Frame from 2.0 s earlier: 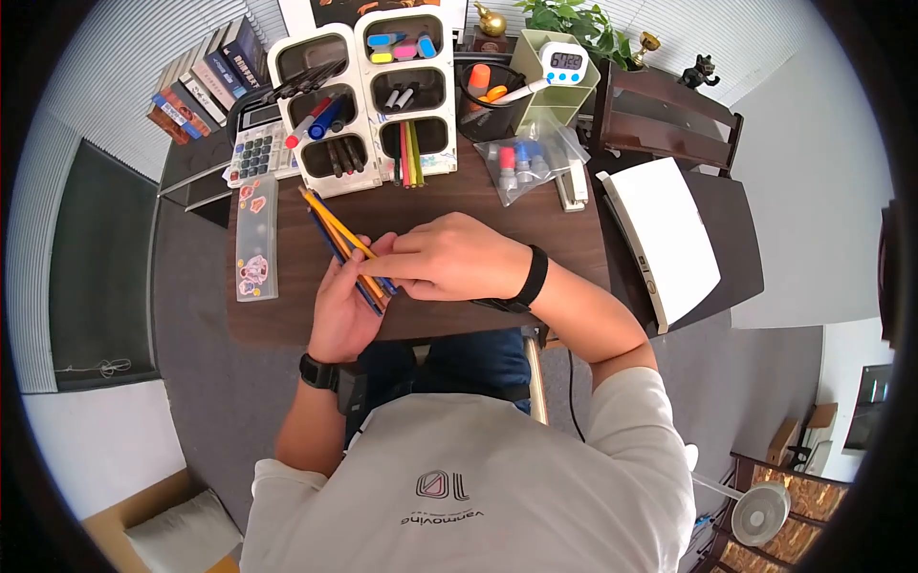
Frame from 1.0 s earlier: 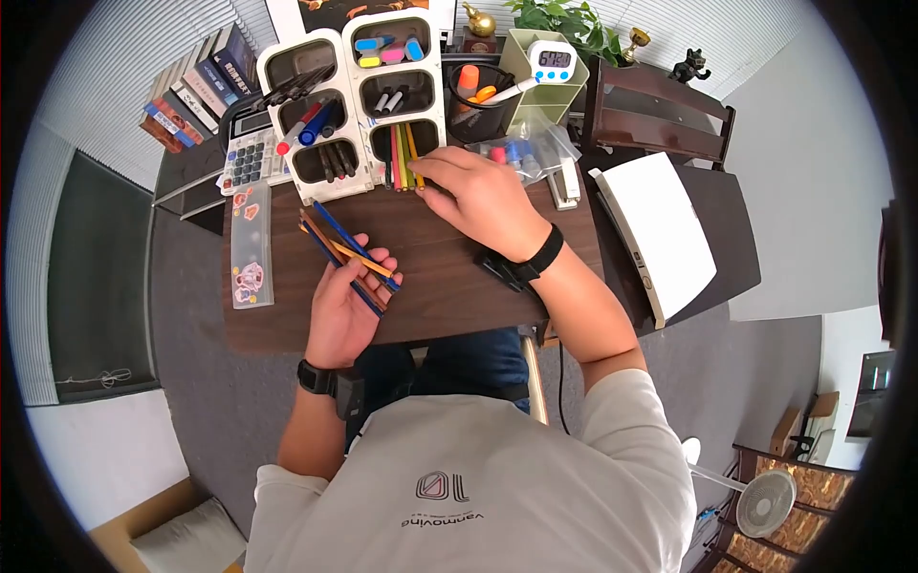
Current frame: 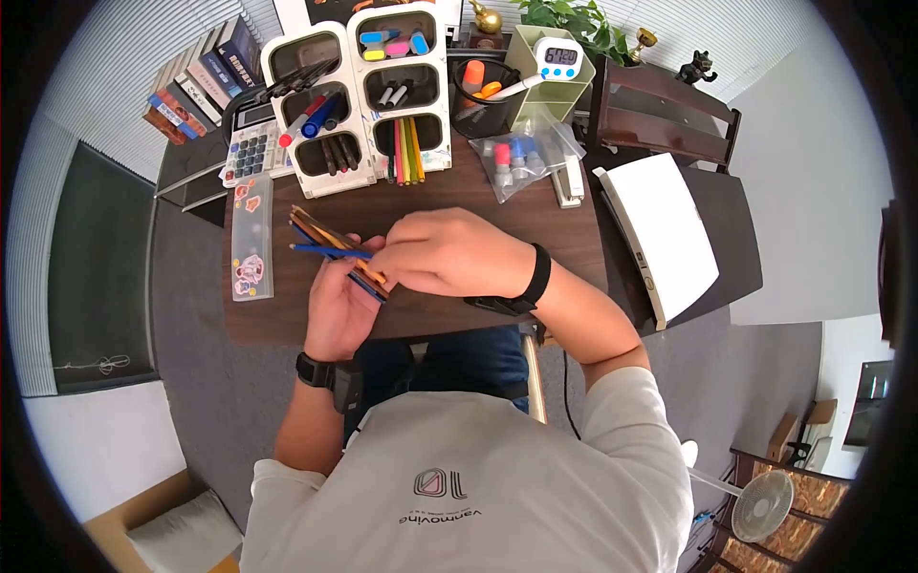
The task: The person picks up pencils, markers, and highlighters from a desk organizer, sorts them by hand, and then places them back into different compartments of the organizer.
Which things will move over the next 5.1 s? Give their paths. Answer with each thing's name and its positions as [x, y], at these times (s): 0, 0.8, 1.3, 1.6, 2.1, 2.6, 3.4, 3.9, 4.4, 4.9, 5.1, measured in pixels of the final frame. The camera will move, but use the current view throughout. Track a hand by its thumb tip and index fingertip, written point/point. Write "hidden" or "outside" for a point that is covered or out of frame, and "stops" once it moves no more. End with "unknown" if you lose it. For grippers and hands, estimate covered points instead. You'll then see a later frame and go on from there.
blue pencil: [333, 252] [446, 157] [419, 149] stops
orange pencil: [344, 245] [339, 240] [337, 243] [341, 246] [453, 145] [425, 149] [416, 147] stops
navy pencil: [344, 265] [336, 261] [333, 263] [334, 262] [329, 260] [350, 258] [431, 144] stops
dark brown pencil: hidden hidden hidden hidden [325, 237] [326, 234] [326, 235] [346, 259] [373, 249] [391, 158] [382, 158]
left hand: [348, 255]/[359, 233] [343, 253]/[358, 222] [333, 252]/[356, 233] [338, 246]/[370, 224] [324, 244]/[358, 225] [335, 248]/[349, 237] [335, 248]/[354, 228] [328, 248]/[353, 233] stops
right hand: [398, 274]/[381, 267] [449, 165]/[444, 151] [441, 186]/[424, 168] [404, 294]/[374, 289] [462, 158]/[463, 148] [449, 175]/[436, 162] [465, 171]/[462, 161] [434, 177]/[443, 158] [400, 270]/[389, 258] [405, 192]/[396, 166] [395, 225]/[382, 199]

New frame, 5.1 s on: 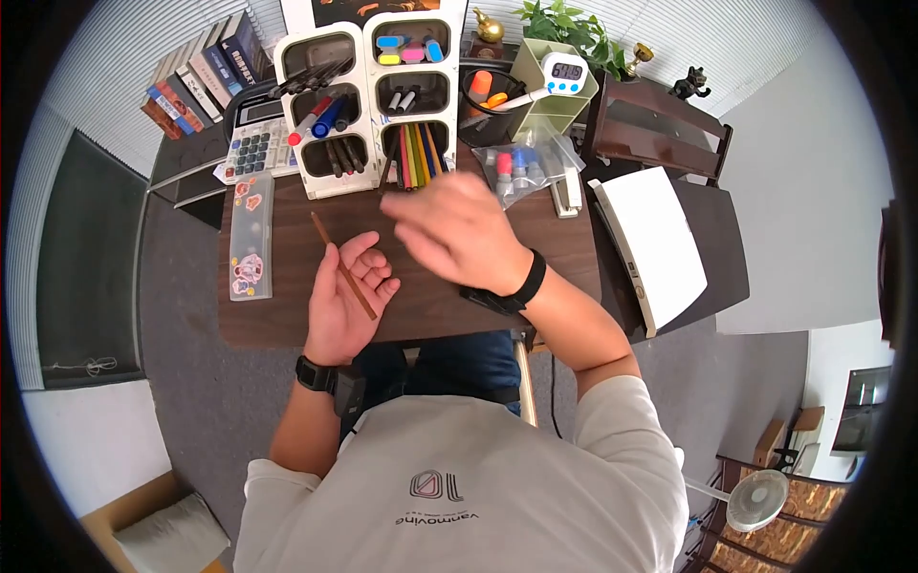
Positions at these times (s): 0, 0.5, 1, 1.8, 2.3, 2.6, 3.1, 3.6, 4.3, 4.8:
reddish brown pencil: [344, 266] [340, 254] [419, 158] hidden hidden hidden hidden hidden hidden hidden
bunch of colored pencils: [416, 155] [416, 155] [416, 155] [419, 155] [412, 156] [427, 171] [417, 158] [411, 156] [408, 156] [416, 154]
left hand: [331, 246]/[374, 235] [328, 245]/[377, 228] [342, 217]/[380, 185] [366, 201]/[381, 174] [370, 185]/[386, 164] [385, 182]/[403, 164] [378, 187]/[397, 170] [372, 188]/[390, 166] [365, 195]/[382, 173] [358, 180]/[363, 157]
right hand: [405, 228]/[395, 202] [394, 321]/[372, 314] [445, 194]/[449, 175] [438, 183]/[435, 155] [431, 190]/[433, 150] [424, 205]/[424, 154] [434, 197]/[436, 149] [440, 193]/[430, 162] [425, 197]/[428, 163] [430, 191]/[435, 156]

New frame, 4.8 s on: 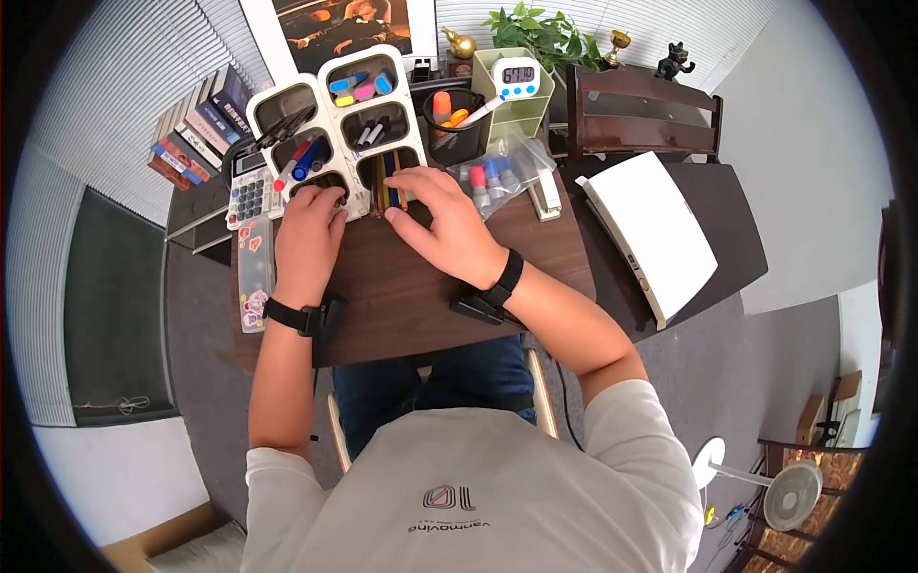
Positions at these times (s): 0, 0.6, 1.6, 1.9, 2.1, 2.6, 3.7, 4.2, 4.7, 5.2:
tan pen: hidden [333, 254] [320, 209] [323, 196] stops
tan pen with green end: hidden [323, 257] [308, 262] [314, 264] [325, 252] [311, 201] stops
tan pen: hidden [317, 251] [287, 261] [289, 262] [293, 269] [290, 281] [331, 198] hidden hidden hidden
left hand: [338, 214]/[339, 192] [291, 283]/[297, 272] [294, 303]/[296, 298] [298, 303]/[301, 302] [300, 299]/[304, 302] [301, 305]/[306, 310] [305, 302]/[326, 320] stops
right hand: [395, 216]/[395, 183] [380, 306]/[339, 284] [314, 232]/[301, 209] [323, 304]/[284, 283] [328, 306]/[296, 271] [319, 233]/[316, 202] [321, 223]/[324, 192] [299, 208]/[270, 179] [269, 210]/[259, 191] [259, 146]/[252, 126]

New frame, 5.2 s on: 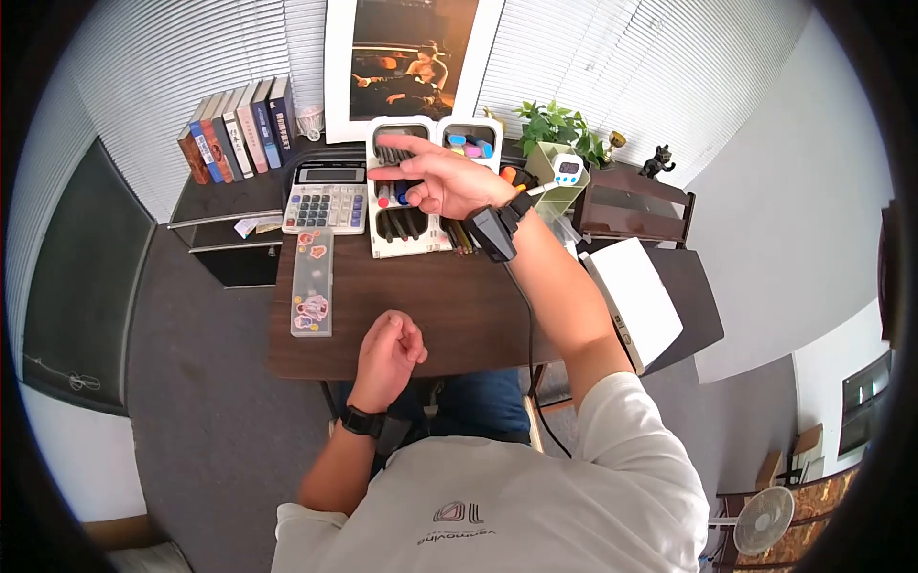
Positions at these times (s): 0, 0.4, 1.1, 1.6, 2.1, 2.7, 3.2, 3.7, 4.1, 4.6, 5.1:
bunch of black pencils: [397, 158] [412, 164] [356, 299] [390, 323] [406, 286] [423, 289] [421, 286] [440, 279] [436, 278] [432, 278] [442, 275]
black pencil: hidden hidden hidden hidden hidden hidden hidden [420, 285] [418, 175] [417, 154] [419, 155]
left hand: [395, 315]/[408, 329] [397, 315]/[409, 329] [391, 279]/[385, 282] [429, 303]/[420, 300] [432, 299]/[425, 289] [451, 312]/[444, 308] [434, 312]/[427, 296] [393, 317]/[389, 305] [360, 202]/[354, 189] [390, 166]/[392, 147] [436, 327]/[430, 320]
right hand: [407, 162]/[384, 142] [426, 126]/[390, 153] [435, 338]/[435, 331] [428, 333]/[420, 279] [439, 298]/[442, 283] [439, 295]/[438, 282] [444, 280]/[436, 278] [449, 276]/[436, 271] [446, 278]/[436, 280] [447, 280]/[432, 278] [452, 265]/[436, 273]

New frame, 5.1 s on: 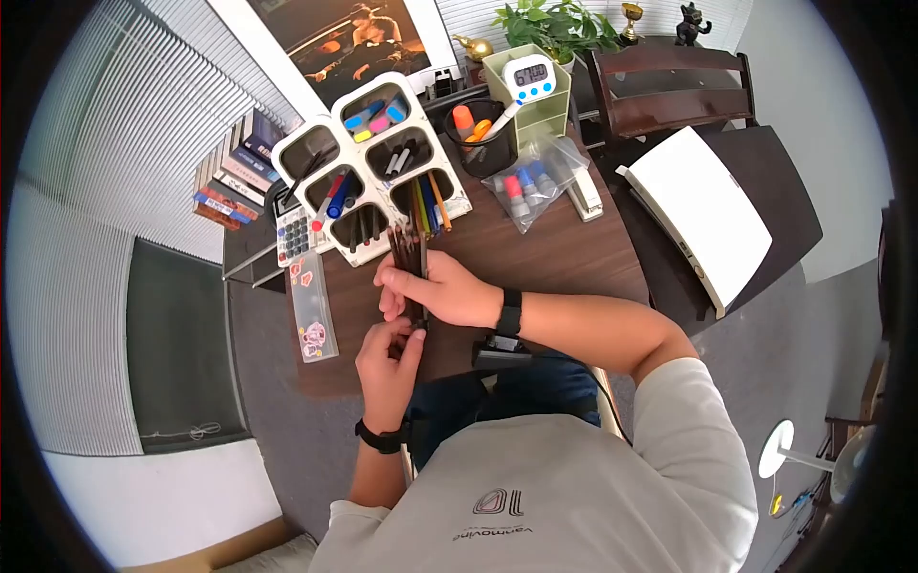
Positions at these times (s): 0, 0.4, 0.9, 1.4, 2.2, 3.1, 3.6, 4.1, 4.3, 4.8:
black pencil: hidden [369, 292] [277, 206] [303, 179] hidden hidden hidden hidden hidden hidden
black pencil: hidden hidden hidden hidden [362, 309] [309, 176] hidden hidden hidden hidden
black pencil: hidden hidden hidden hidden hidden hidden hidden hidden [405, 289] [268, 229]
left hand: [416, 333]/[408, 327] [345, 332]/[341, 326] [264, 235]/[252, 223] [300, 200]/[284, 195] [334, 340]/[327, 335] [309, 196]/[308, 181] [401, 327]/[396, 323] [412, 335]/[406, 330] [401, 335]/[397, 328] [249, 292]/[238, 281]
right hand: [388, 275]/[381, 286] [389, 267]/[378, 276] [385, 287]/[384, 294] [386, 289]/[381, 297] [389, 273]/[376, 287] [386, 279]/[376, 290] [391, 270]/[377, 285] [391, 263]/[376, 283] [392, 265]/[380, 285] [385, 280]/[382, 304]

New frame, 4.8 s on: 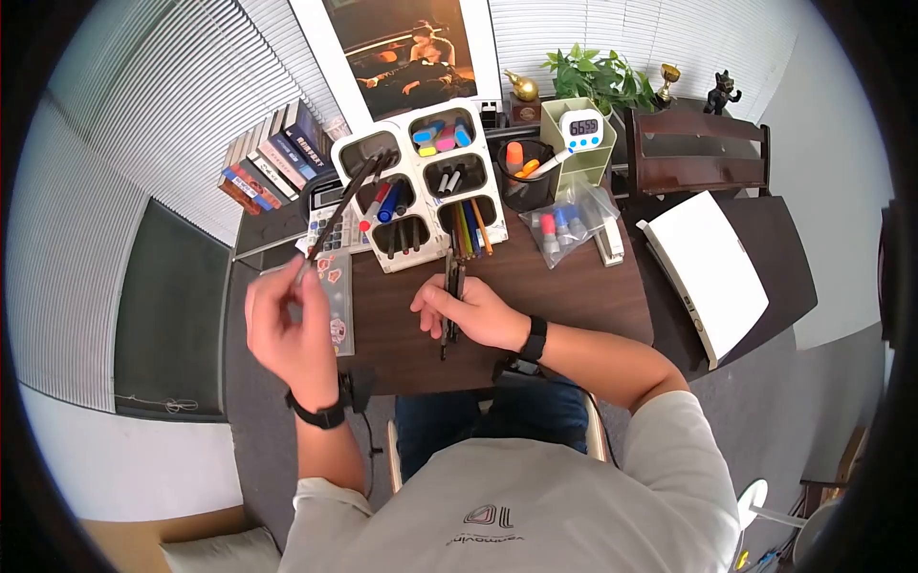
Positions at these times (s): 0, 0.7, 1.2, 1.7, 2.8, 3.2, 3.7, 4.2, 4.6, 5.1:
black pencil: [336, 216] [372, 180] hidden hidden hidden hidden hidden hidden hidden hidden
black pencil: hidden hidden [447, 316] [314, 228] hidden hidden hidden hidden hidden hidden
black pencil: hidden hidden hidden hidden [450, 313] [308, 305] [348, 180] hidden hidden hidden
black pencil: hidden hidden hidden hidden hidden [445, 317] [449, 313] [455, 313] [331, 311] [364, 174]
left hand: [302, 273]/[293, 260] [377, 177]/[367, 165] [438, 357]/[435, 353] [277, 296]/[267, 279] [434, 349]/[429, 342] [291, 334]/[289, 316] [329, 210]/[324, 191] [444, 357]/[440, 354] [320, 333]/[315, 315] [360, 188]/[351, 172]
right hand: [427, 289]/[417, 311] [430, 286]/[419, 307] [437, 274]/[421, 298] [432, 283]/[417, 309] [444, 268]/[427, 307] [428, 292]/[421, 328] [431, 287]/[420, 321] [441, 272]/[419, 310] stops

